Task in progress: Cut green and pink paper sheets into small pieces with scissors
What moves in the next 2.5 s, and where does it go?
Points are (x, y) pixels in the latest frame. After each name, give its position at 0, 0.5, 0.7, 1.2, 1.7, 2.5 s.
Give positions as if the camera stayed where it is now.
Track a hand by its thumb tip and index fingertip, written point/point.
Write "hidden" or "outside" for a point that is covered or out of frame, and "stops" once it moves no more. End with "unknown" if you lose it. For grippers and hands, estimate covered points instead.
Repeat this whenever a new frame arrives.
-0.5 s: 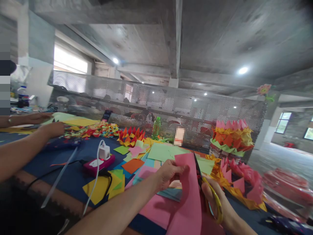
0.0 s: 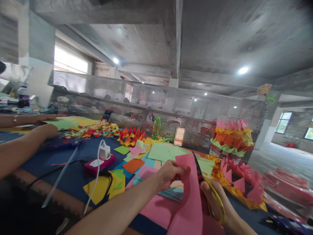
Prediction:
yellow-handled scissors: (205, 185) (211, 174) (207, 182) (209, 191) (212, 201) hidden
pink paper strips: (189, 195) (187, 191) (185, 179) (188, 182) (194, 165) (189, 177)
left hand: (192, 169)/(191, 171) (183, 158)/(182, 160) (177, 153)/(176, 155) (182, 155)/(181, 158) (174, 153)/(172, 151) (187, 165)/(183, 171)
right hand: (201, 180)/(202, 196) (203, 172)/(208, 183) (206, 181)/(211, 189) (193, 179)/(198, 189) (205, 168)/(203, 168) (194, 178)/(200, 188)

